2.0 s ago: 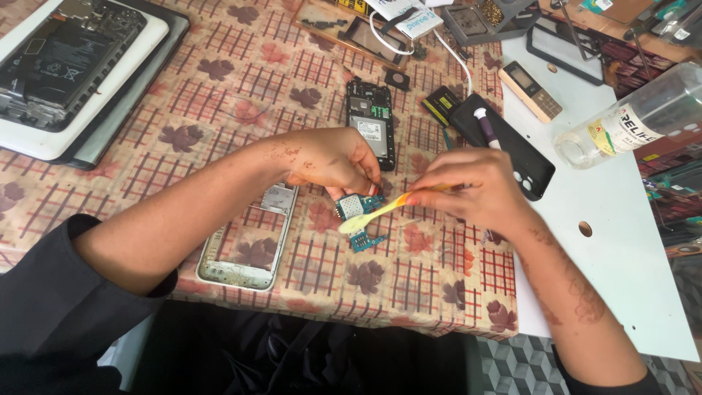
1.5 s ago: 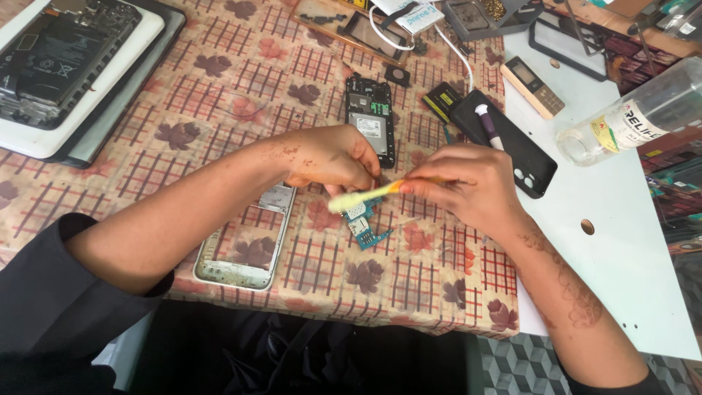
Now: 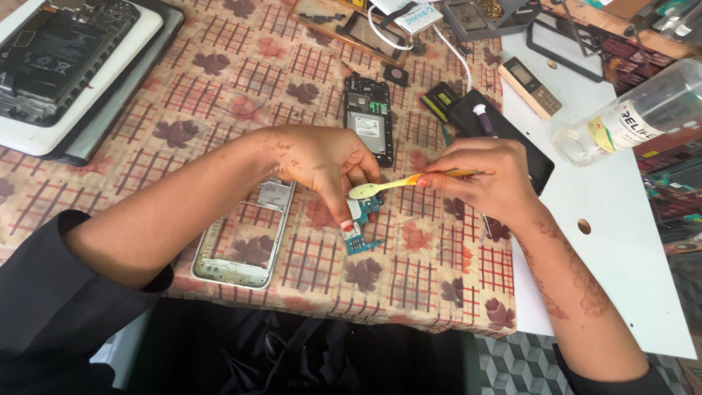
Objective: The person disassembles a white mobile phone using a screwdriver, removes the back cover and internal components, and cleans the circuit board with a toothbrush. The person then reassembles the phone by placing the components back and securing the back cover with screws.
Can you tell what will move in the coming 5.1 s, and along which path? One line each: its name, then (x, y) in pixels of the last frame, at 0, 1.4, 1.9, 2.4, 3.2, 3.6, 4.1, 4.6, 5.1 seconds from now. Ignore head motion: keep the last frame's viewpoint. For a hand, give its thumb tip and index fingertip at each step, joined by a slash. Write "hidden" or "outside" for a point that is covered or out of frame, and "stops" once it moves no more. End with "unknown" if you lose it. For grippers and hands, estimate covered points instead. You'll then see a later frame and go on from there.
yellow and orange toothbrush: (415, 180) (419, 186) (412, 198) (438, 182) (422, 181) (436, 180) (416, 186) (405, 198) (436, 179)
blue-green main circuit board: (358, 224) (360, 223) (358, 222) (356, 221) (357, 217) (368, 194) (365, 196) stops
left hand: (346, 229)/(380, 205) (341, 224)/(381, 191) (344, 210)/(377, 187) (346, 207)/(377, 182) (353, 204)/(378, 185) (361, 186)/(374, 159) (354, 191)/(345, 169) (352, 192)/(336, 166) (352, 195)/(342, 167)
right hand: (423, 180)/(428, 166) (431, 189)/(435, 173) (422, 200)/(425, 184) (448, 181)/(449, 168) (435, 181)/(436, 171) (446, 178)/(446, 170) (428, 185)/(429, 175) (420, 198)/(424, 185) (446, 178)/(445, 166)

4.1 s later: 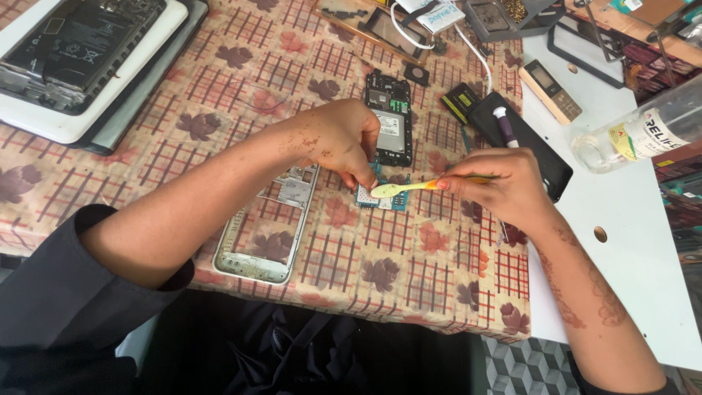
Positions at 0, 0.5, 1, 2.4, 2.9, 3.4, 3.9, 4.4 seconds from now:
yellow and orange toothbrush: (433, 184) (423, 197) (454, 179) (448, 169) (449, 175) (489, 123) (472, 145) (451, 171)
left hand: (372, 187)/(363, 165) (370, 189)/(355, 162) (370, 191)/(361, 163) (367, 188)/(372, 172) (367, 188)/(371, 173) (377, 211)/(394, 192) (385, 177)/(384, 168) (375, 218)/(387, 187)
right hand: (446, 184)/(447, 174) (437, 197)/(442, 184) (464, 178)/(464, 165) (453, 165)/(457, 158) (455, 173)/(459, 163) (500, 122)/(509, 118) (478, 144)/(482, 135) (457, 168)/(462, 159)

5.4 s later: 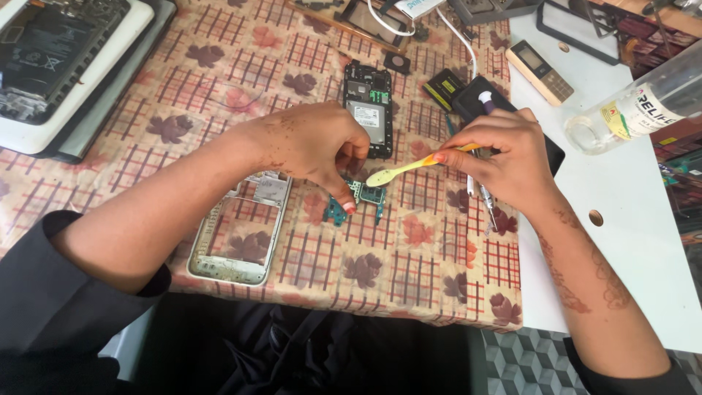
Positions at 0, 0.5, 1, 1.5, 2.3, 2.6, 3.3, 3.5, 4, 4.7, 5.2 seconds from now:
yellow and orange toothbrush: (430, 160) (421, 160) (413, 175) (415, 170) (416, 170) (413, 170) (422, 174) (421, 171) (437, 171) (423, 183) (409, 180)
left hand: (345, 216)/(341, 175) (336, 213)/(340, 176) (335, 213)/(339, 175) (337, 214)/(338, 178) (334, 211)/(337, 177) (335, 212)/(338, 176) (339, 213)/(338, 179) (341, 213)/(341, 179) (345, 214)/(342, 182) (344, 211)/(340, 182) (334, 200)/(345, 169)
right hand: (438, 159)/(444, 150) (430, 160)/(442, 151) (423, 174)/(427, 161) (424, 170)/(432, 158) (422, 167)/(426, 158) (421, 171)/(428, 160) (427, 174)/(433, 163) (427, 168)/(434, 157) (443, 166)/(446, 157) (430, 181)/(432, 172) (420, 177)/(425, 164)

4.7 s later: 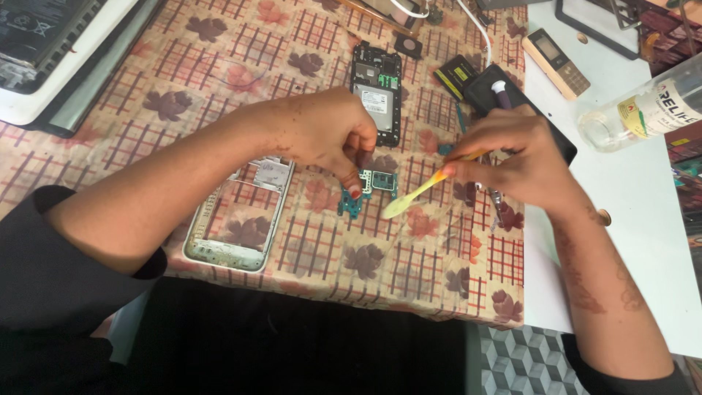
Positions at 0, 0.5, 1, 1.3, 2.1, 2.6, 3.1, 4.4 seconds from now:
yellow and orange toothbrush: (440, 174) (425, 170) (428, 165) (408, 169) (419, 174) (423, 159) (436, 166) (442, 156)
blue-green main circuit board: (370, 188) (368, 188) (371, 187) (370, 186) (372, 189) (371, 182) (390, 192) (395, 180)
left hand: (356, 200)/(352, 170) (346, 188)/(358, 156) (352, 188)/(360, 163) (351, 187)/(363, 162) (355, 188)/(365, 163) (349, 187)/(361, 163) (367, 209)/(374, 175) (368, 198)/(376, 160)
right hand: (447, 173)/(450, 163) (437, 168)/(443, 155) (435, 164)/(441, 152) (416, 170)/(428, 161) (428, 172)/(435, 161) (428, 159)/(439, 152) (445, 170)/(458, 158) (454, 159)/(467, 152)

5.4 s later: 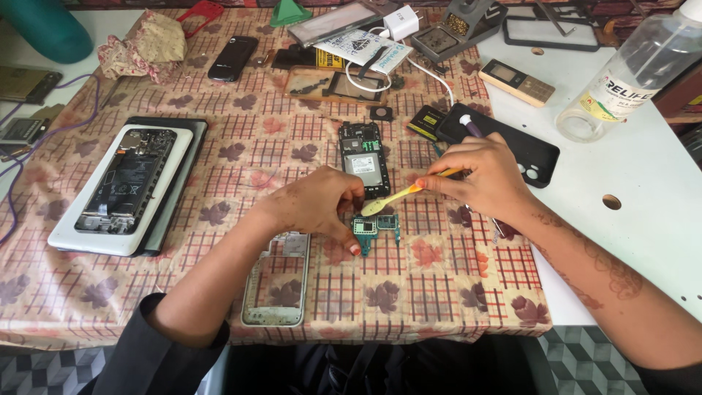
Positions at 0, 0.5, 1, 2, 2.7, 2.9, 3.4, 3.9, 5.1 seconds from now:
yellow and orange toothbrush: (415, 188) (397, 194) (413, 188) (485, 134) stops
blue-green main circuit board: (374, 228) (373, 228) (375, 230) (375, 224) (353, 170) (348, 185) (362, 211) (366, 228) (372, 231)
small blue board with flex cable: hidden hidden hidden hidden (432, 175) (434, 165) (427, 169) (426, 172) (410, 185)
black opened phone chassis: (363, 160) (363, 160) (363, 160) (363, 160) (363, 160) (363, 160) (373, 176) (370, 181) (373, 155)
left hand: (353, 254)/(352, 210) (354, 254)/(347, 219) (353, 256)/(349, 220) (366, 228)/(371, 188) (352, 183)/(363, 165) (354, 195)/(361, 190) (356, 227)/(369, 218) (372, 259)/(381, 236) (397, 229)/(409, 188)
right hand: (423, 188)/(437, 178) (410, 195)/(423, 183) (423, 189)/(431, 179) (420, 176)/(416, 151) (441, 187)/(440, 165) (448, 175)/(442, 157) (439, 176)/(433, 161) (445, 182)/(427, 166) (453, 185)/(410, 187)

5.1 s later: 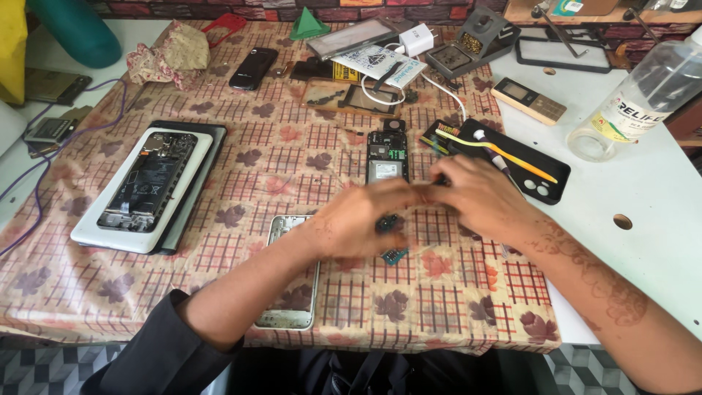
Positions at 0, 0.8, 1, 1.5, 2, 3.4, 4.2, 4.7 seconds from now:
yellow and orange toothbrush: (497, 150) (497, 150) (492, 147) (497, 128) (452, 159) (452, 152) (475, 133) (449, 153)
small blue board with flex cable: (422, 197) (399, 195) (393, 184) (390, 175) (389, 168) (386, 172) (387, 155) (380, 159)
left hand: (408, 240)/(421, 200) (390, 217)/(405, 200) (384, 205)/(387, 191) (382, 183)/(376, 198) (371, 166)/(380, 182) (377, 185)/(375, 176) (374, 168)/(375, 163) (357, 148)/(370, 146)
right hand: (464, 199)/(422, 200) (450, 165)/(450, 149) (488, 151)/(493, 140) (498, 138)/(490, 124) (462, 167)/(449, 157) (457, 163)/(452, 151) (476, 138)/(480, 126) (454, 160)/(455, 147)

